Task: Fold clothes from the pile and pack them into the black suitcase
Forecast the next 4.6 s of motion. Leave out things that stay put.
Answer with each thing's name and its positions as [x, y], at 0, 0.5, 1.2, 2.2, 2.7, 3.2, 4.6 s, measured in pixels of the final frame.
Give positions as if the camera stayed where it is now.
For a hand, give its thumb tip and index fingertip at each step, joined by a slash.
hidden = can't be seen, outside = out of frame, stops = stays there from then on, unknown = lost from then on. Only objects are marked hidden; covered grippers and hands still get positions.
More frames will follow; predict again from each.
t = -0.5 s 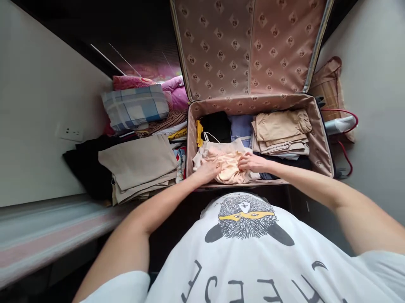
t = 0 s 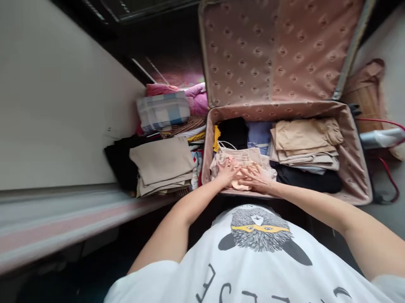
light beige folded trousers: [163, 162] [163, 162] [157, 160] [140, 184] [153, 169] [159, 166] [236, 135]
left hand: [232, 184]/[242, 167] [211, 180]/[214, 168] [152, 168]/[140, 164] [145, 174]/[140, 163] [145, 168]/[144, 170] [148, 170]/[147, 169] [226, 130]/[219, 123]

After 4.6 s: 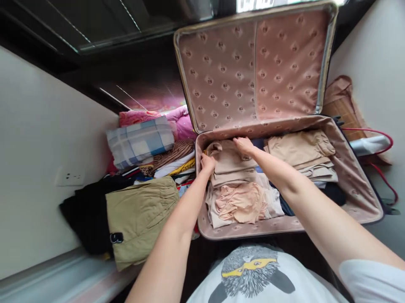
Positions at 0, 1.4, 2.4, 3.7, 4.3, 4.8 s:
light beige folded trousers: [232, 162] [223, 159] [223, 159] [223, 159] [223, 159] hidden
olive khaki folded shorts: [142, 217] [147, 215] [186, 243] [255, 156] [265, 157] [228, 159]
left hand: [219, 155]/[209, 148] [145, 227]/[132, 220] [148, 234]/[150, 226] [257, 174]/[248, 158] [255, 159]/[252, 158] [218, 166]/[206, 159]
right hand: [231, 144]/[231, 139] [201, 171]/[201, 169] [220, 218]/[222, 208] [262, 163]/[262, 153] [268, 160]/[270, 149] [253, 162]/[254, 150]

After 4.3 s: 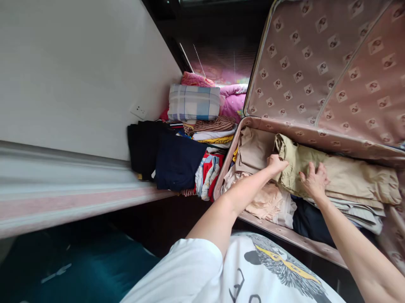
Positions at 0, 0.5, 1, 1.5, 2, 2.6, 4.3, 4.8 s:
olive khaki folded shorts: [301, 167] [262, 151] stops
patterned white, red and blue underwear bundle: [208, 174] [208, 174] [208, 174] [208, 174] [206, 171] [199, 177] [117, 161] [169, 171]
left hand: [289, 165]/[285, 161] [249, 154]/[240, 142] [255, 157]/[251, 143] [214, 182]/[212, 173] [209, 185]/[209, 181] [211, 185]/[206, 172] [112, 162]/[121, 152] [167, 176]/[172, 169]
right hand: [301, 171]/[309, 163] [286, 165]/[292, 155] [258, 161]/[262, 153] [259, 176]/[258, 166] [210, 171]/[207, 172] [206, 173]/[201, 176] [168, 158]/[169, 157] [180, 163]/[186, 161]

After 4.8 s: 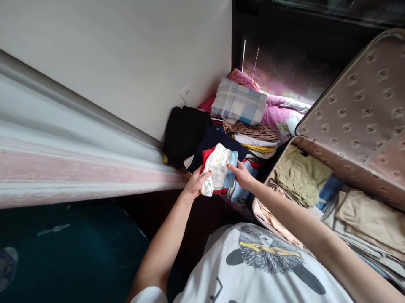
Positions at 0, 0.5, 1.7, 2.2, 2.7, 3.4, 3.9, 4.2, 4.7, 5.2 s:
patterned white, red and blue underwear bundle: [218, 168] [221, 172] [344, 190] [349, 187] [333, 185] [334, 193] [334, 193] [334, 193] [334, 193] hidden
light blue folded underwear: [242, 187] [242, 187] [242, 187] [242, 187] [242, 187] [246, 176] [249, 175] [252, 175] [305, 191] [345, 196]
left hand: [213, 172]/[213, 165] [221, 170]/[218, 163] [335, 195]/[329, 176] [323, 195]/[328, 187] [265, 187]/[265, 182] [242, 185]/[236, 172] [245, 182]/[246, 181] [245, 177]/[243, 177] [290, 191]/[284, 180] [331, 202]/[327, 189]
right hand: [229, 163]/[229, 161] [221, 172]/[222, 169] [329, 203]/[332, 190] [317, 195]/[321, 184] [311, 194]/[313, 184] [307, 200]/[310, 190] [303, 202]/[303, 194] [302, 199]/[299, 190] [329, 206]/[306, 185] [339, 211]/[343, 200]

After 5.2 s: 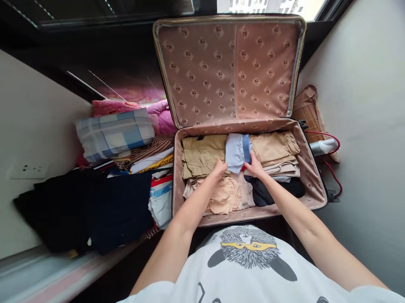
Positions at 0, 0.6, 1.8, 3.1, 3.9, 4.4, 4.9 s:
white, blue and red underwear stack: [161, 199] [161, 199] [169, 193] [165, 192] [169, 200] [252, 186] [247, 188]
left hand: [233, 164]/[229, 154] [172, 208]/[171, 205] [171, 209]/[172, 201] [169, 203]/[165, 198] [153, 212]/[160, 198] [248, 189]/[249, 185] [240, 199]/[234, 182]
right hand: [244, 164]/[244, 153] [228, 155]/[229, 146] [217, 179]/[218, 170] [260, 174]/[259, 170] [208, 178]/[189, 186] [258, 183]/[255, 174] [257, 189]/[256, 177]

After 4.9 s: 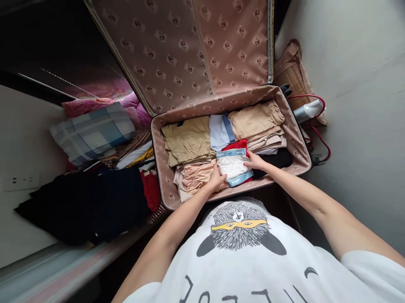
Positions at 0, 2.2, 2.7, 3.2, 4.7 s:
navy folded garment: [115, 202] [99, 205] [57, 214] [189, 174] [263, 151]
left hand: [227, 176]/[220, 162] [125, 218]/[119, 207] unknown
right hand: [244, 165]/[242, 153] [102, 205]/[108, 200] [50, 228]/[67, 213] unknown

